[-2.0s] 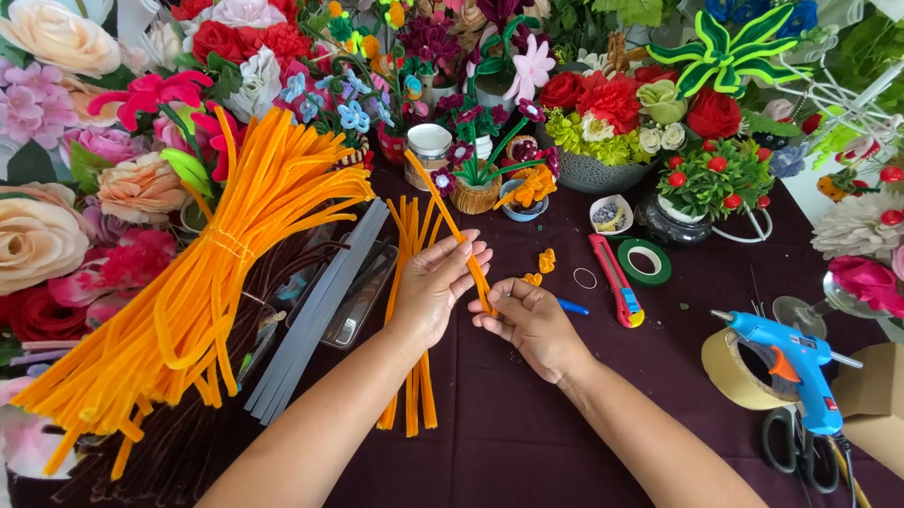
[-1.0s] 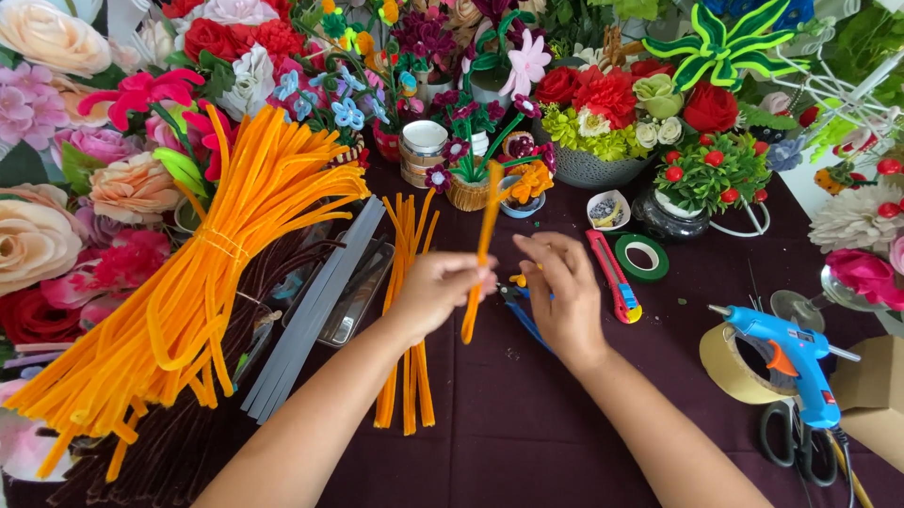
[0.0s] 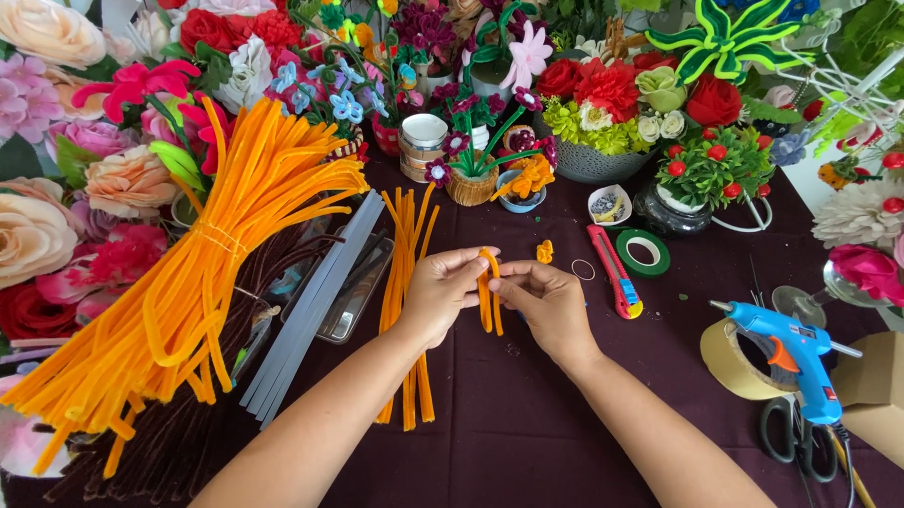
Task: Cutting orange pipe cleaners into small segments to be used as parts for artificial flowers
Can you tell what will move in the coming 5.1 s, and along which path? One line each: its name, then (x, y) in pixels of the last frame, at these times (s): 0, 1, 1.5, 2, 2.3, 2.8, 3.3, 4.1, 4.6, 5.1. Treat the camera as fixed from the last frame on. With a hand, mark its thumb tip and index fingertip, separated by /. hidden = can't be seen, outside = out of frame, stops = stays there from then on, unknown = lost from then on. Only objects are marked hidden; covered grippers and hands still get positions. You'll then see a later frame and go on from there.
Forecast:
orange pipe cleaner: (489, 289) (492, 295) (477, 300) (471, 326) (471, 326) (470, 281) (471, 261) (515, 264) (504, 270) (501, 273)
left hand: (485, 261)/(493, 246) (503, 272)/(505, 262) (494, 276)/(498, 274) (500, 307)/(506, 313) (500, 306)/(506, 312) (481, 252)/(491, 252) (466, 236)/(466, 223) (498, 288)/(503, 273) (483, 288)/(489, 275) (478, 289)/(487, 274)
right hand: (489, 285)/(495, 269) (489, 289)/(506, 261) (489, 290)/(496, 261) (505, 299)/(488, 282) (503, 299)/(491, 285) (512, 266)/(498, 264) (477, 293)/(487, 273) (540, 249)/(545, 223) (535, 261)/(527, 238) (534, 255)/(527, 242)

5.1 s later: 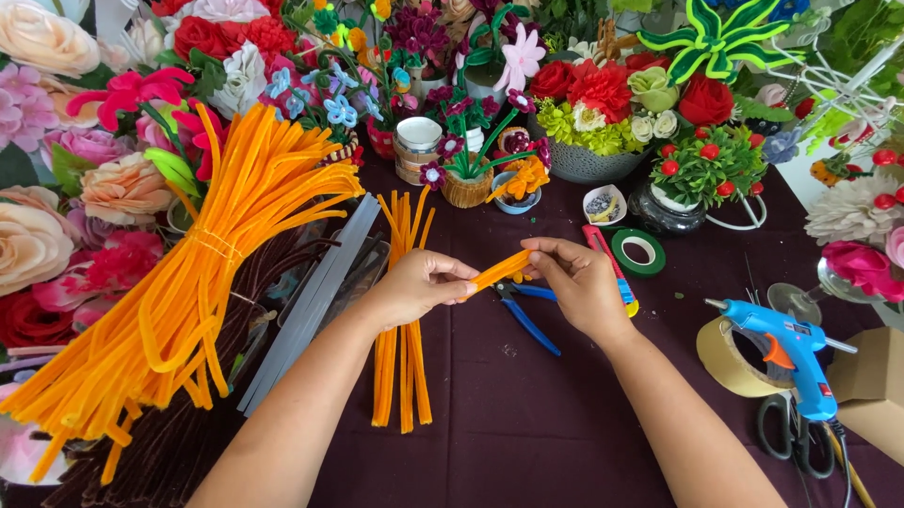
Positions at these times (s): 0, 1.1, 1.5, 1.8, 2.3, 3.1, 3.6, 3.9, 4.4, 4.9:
orange pipe cleaner: (496, 274) (492, 279) (493, 285) (492, 296) (491, 288) (465, 263) (491, 275) (476, 261) (463, 253) (467, 249)
left hand: (474, 290)/(482, 276) (482, 279)/(483, 309) (483, 287)/(486, 316) (483, 292)/(484, 322) (478, 291)/(482, 321) (474, 246)/(490, 270) (492, 260)/(512, 270) (475, 245)/(495, 252) (456, 237)/(475, 239) (471, 244)/(484, 231)
right hand: (529, 256)/(522, 243) (503, 290)/(499, 252) (502, 287)/(494, 273) (498, 297)/(490, 289) (499, 293)/(489, 277) (519, 262)/(511, 239) (494, 273)/(479, 290) (488, 277)/(477, 295) stops

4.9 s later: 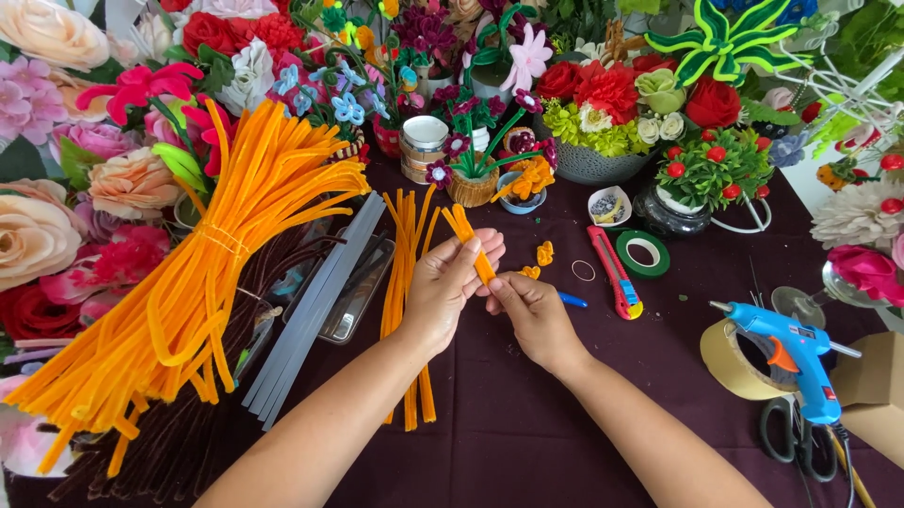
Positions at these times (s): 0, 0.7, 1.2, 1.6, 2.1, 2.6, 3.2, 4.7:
orange pipe cleaner: (473, 248) (494, 270) (475, 260) (454, 248) (476, 257) (479, 258) (479, 259) (445, 226)
blue-handled cutting pliers: (572, 301) (572, 301) (572, 301) (517, 298) (513, 286) (513, 288) (507, 290) (503, 288)
left hand: (477, 243)/(491, 230) (499, 264)/(514, 262) (479, 254)/(492, 257) (459, 243)/(471, 237) (479, 263)/(490, 256) (478, 267)/(492, 261) (480, 261)/(491, 260) (453, 223)/(466, 213)
right hand: (492, 279)/(480, 299) (512, 257)/(508, 249) (511, 317)/(528, 274) (519, 319)/(540, 288) (516, 287)/(488, 298) (515, 285)/(487, 301) (511, 288)/(482, 303) (495, 307)/(501, 265)

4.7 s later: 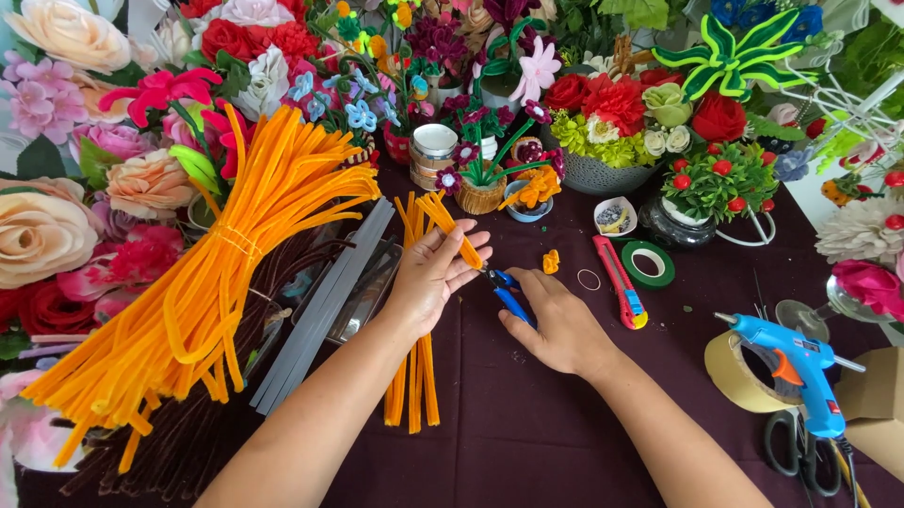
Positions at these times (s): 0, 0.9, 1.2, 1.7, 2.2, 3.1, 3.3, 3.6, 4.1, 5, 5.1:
orange pipe cleaner: (453, 233) (459, 240) (458, 240) (435, 224) (471, 243) (477, 259) stops
blue-handled cutting pliers: (508, 295) (505, 299) (507, 297) (498, 300) (490, 324) (501, 330) stops
short orange pipe cleaner segment: hidden hidden hidden hidden hidden (484, 257) (479, 254) (485, 256) (516, 295) (495, 272) (499, 279)
left hand: (461, 230)/(473, 220) (470, 239)/(481, 233) (470, 238)/(481, 234) (442, 222)/(453, 214) (482, 245)/(490, 236) (498, 259)/(496, 249) (486, 254)/(489, 245) (492, 253)/(497, 245) (525, 290)/(532, 286) (501, 263)/(506, 257) (505, 271)/(511, 263)
right hand: (500, 314)/(507, 272) (503, 316)/(510, 280) (505, 314)/(512, 286) (493, 317)/(504, 287) (496, 295)/(499, 285) (502, 295)/(503, 298) (501, 294)/(496, 295) (508, 296)/(504, 302) (543, 263)/(528, 252) (513, 293)/(508, 293) (511, 294)/(506, 294)

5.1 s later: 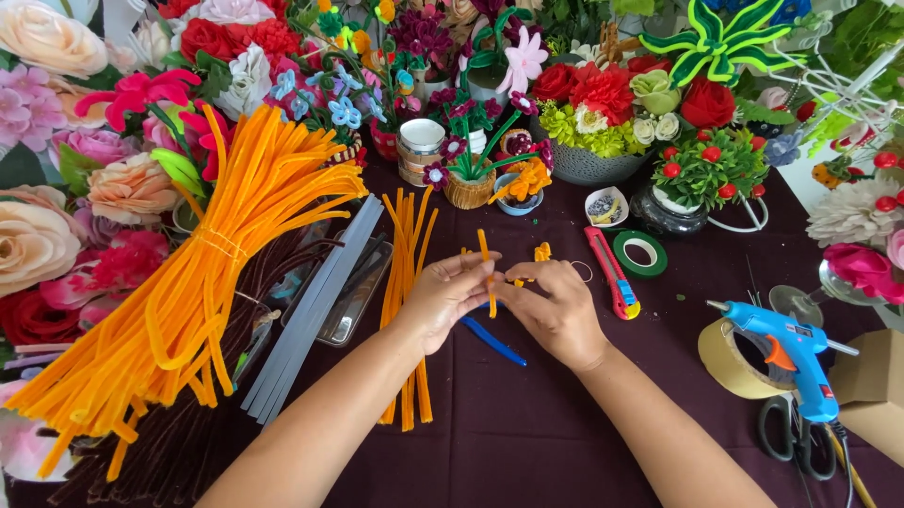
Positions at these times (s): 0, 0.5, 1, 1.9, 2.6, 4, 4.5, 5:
left hand: (494, 266)/(500, 257) (498, 279)/(498, 257) (500, 275)/(503, 254) (491, 258)/(490, 251) (495, 262)/(495, 257) (487, 272)/(488, 263) (482, 270)/(485, 262) (499, 284)/(486, 271)
right hand: (500, 288)/(495, 289) (494, 292)/(492, 290) (491, 275)/(488, 282) (483, 281)/(482, 279) (489, 279)/(482, 287) (492, 282)/(491, 282) (516, 265)/(512, 263) (522, 262)/(522, 264)

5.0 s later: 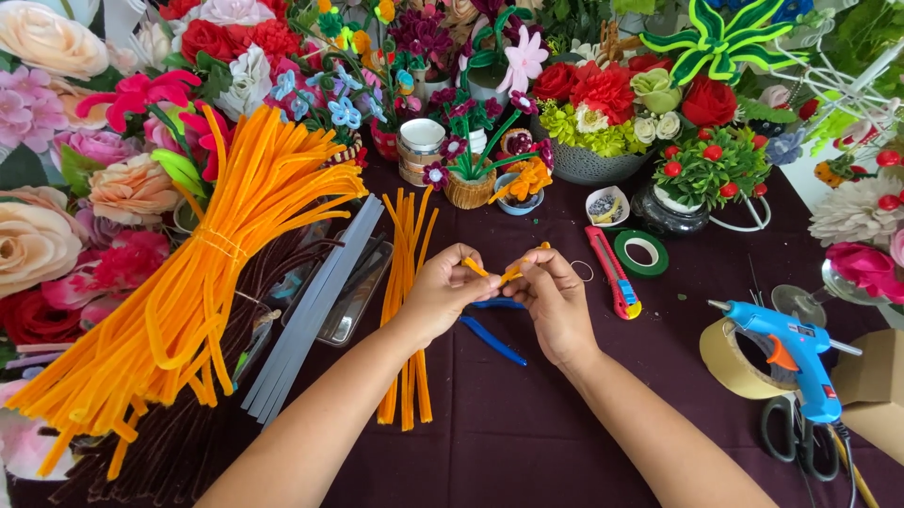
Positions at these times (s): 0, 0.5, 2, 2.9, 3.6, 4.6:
short orange pipe cleaner segment: (494, 278) (493, 269) (507, 268) (512, 269) (511, 260) (504, 261)
left hand: (498, 283)/(486, 270) (495, 277)/(485, 252) (495, 259)/(503, 256) (501, 272)/(502, 249) (493, 265)/(481, 245) (487, 264)/(463, 234)
right hand: (522, 262)/(522, 263) (542, 250)/(520, 248) (500, 279)/(500, 279) (498, 281)/(499, 281) (502, 271)/(496, 284) (520, 262)/(535, 256)

